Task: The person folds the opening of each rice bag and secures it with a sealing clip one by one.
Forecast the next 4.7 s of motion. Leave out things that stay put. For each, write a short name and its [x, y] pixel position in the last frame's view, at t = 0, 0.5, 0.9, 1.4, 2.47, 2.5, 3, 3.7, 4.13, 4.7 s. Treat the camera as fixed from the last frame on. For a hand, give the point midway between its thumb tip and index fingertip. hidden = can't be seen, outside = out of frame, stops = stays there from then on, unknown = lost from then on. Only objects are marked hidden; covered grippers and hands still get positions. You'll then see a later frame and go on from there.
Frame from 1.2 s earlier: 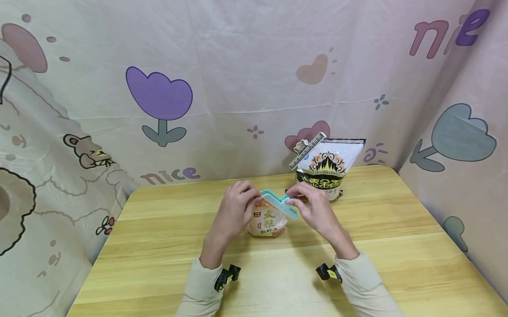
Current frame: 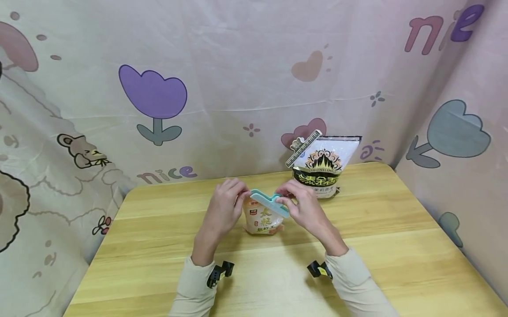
small orange and clear rice bag: [262, 217] [262, 217] [261, 216] [262, 216] [261, 216] [261, 216] [259, 215] [262, 210] [263, 199] [262, 187]
teal plastic sealing clip: [270, 203] [269, 203] [268, 201] [268, 201] [266, 200] [266, 200] [254, 192] [256, 184] [255, 173] [255, 163]
left hand: [244, 195] [242, 194] [241, 193] [241, 193] [239, 194] [239, 194] [239, 195] [243, 185] [244, 174] [245, 162]
right hand: [271, 199] [270, 198] [269, 197] [268, 197] [265, 195] [264, 195] [246, 195] [251, 187] [251, 175] [253, 163]

